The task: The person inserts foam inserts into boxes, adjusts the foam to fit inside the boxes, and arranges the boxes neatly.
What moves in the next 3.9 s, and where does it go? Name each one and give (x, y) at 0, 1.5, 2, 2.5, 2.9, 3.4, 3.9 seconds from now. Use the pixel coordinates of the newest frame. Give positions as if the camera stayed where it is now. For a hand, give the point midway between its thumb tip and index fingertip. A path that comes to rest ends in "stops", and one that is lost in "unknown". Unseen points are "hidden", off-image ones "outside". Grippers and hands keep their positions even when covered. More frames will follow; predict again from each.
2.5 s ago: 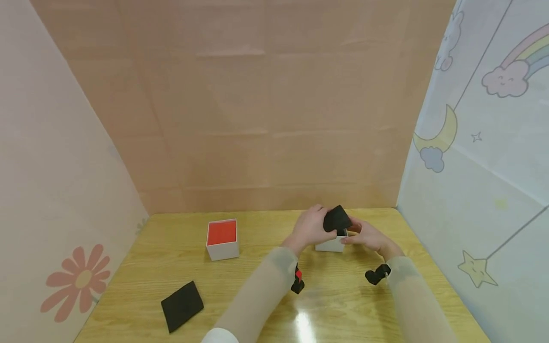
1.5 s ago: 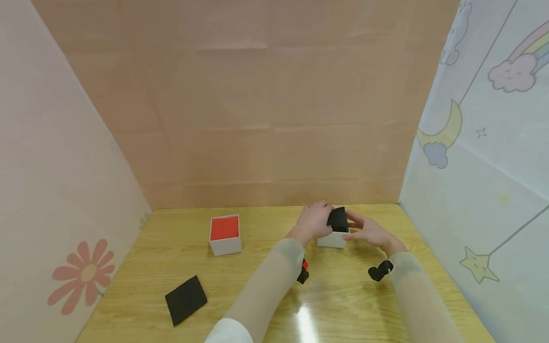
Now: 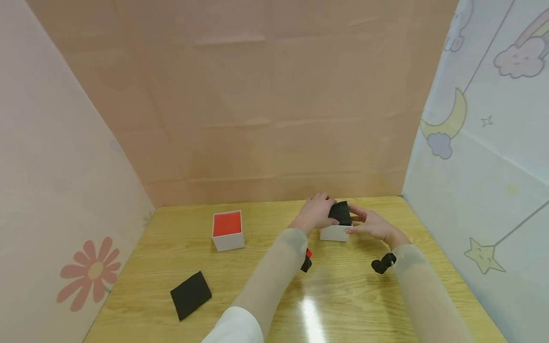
left hand: (343, 214) (354, 218) (345, 216) (339, 214) (338, 216) (338, 214) (311, 219)

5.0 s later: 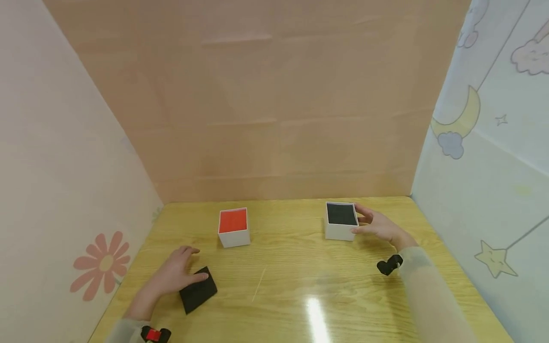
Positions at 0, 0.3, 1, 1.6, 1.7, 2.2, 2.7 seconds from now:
black foam square: (198, 291) (199, 289) (200, 282) (202, 274) (204, 273) (228, 266) (263, 254)
left hand: (205, 267) (204, 282) (204, 290) (206, 280) (208, 279) (231, 271) (268, 259)

